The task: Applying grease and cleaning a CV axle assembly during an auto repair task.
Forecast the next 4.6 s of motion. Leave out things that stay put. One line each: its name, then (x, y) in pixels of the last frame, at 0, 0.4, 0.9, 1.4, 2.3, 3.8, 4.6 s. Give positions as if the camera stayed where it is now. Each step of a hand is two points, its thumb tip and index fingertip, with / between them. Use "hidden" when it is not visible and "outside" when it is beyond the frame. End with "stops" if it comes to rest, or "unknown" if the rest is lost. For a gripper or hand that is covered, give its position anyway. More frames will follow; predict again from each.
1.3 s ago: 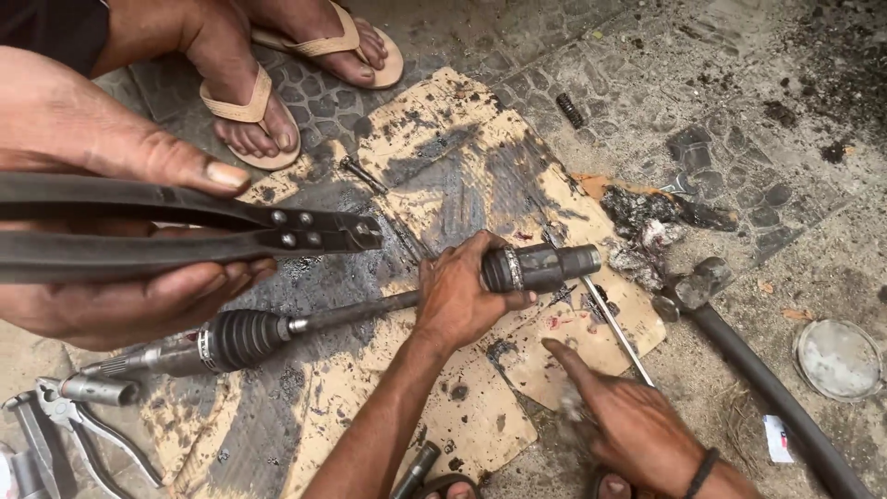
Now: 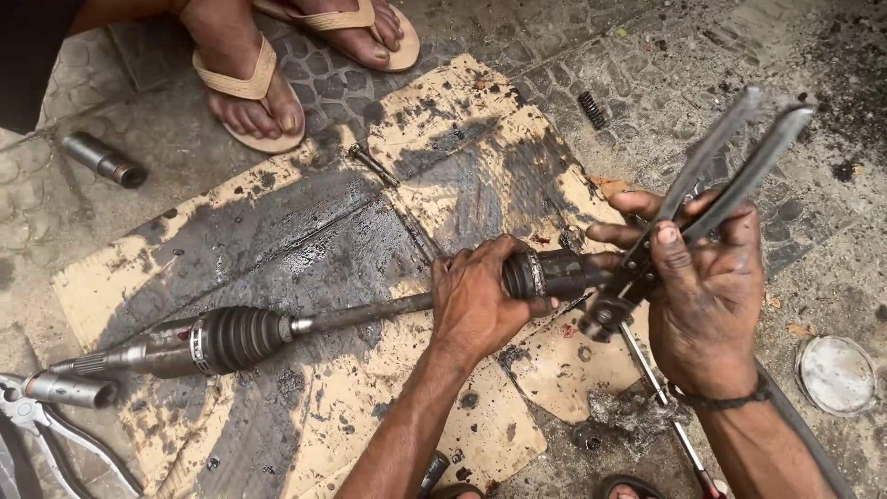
long black boot clamp pliers: (679, 229) (664, 227) (641, 212) (628, 201) (593, 183) (564, 235) (581, 249)
left hand: (555, 318)/(522, 252) (550, 318)/(522, 257) (551, 321)/(518, 255) (551, 322)/(518, 256) (550, 317)/(508, 246) (523, 310)/(507, 237) (535, 311)/(515, 236)
right hand: (670, 227)/(685, 201) (763, 186)/(668, 192) (667, 226)/(649, 135) (624, 225)/(640, 124) (563, 176)/(569, 149) (426, 113)/(435, 98) (589, 178)/(593, 178)

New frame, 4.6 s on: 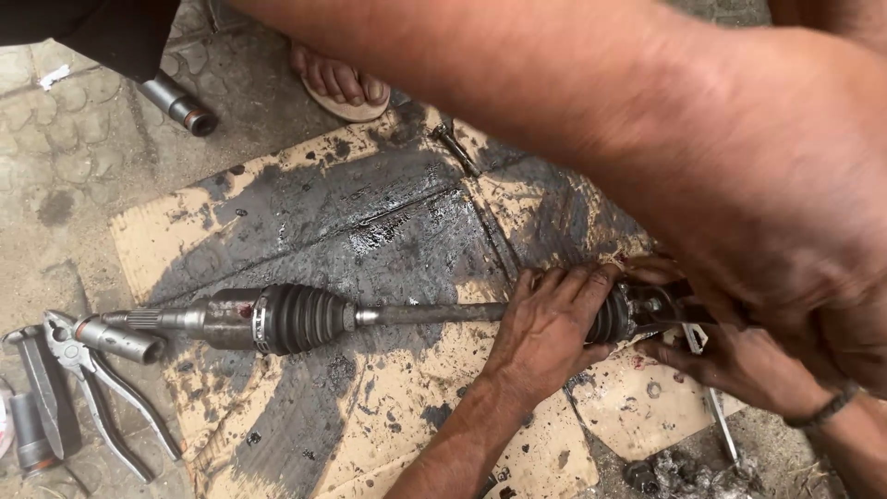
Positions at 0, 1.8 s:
long black boot clamp pliers: (686, 302) (704, 333)
right hand: (725, 228)/(717, 222) outside/(877, 349)

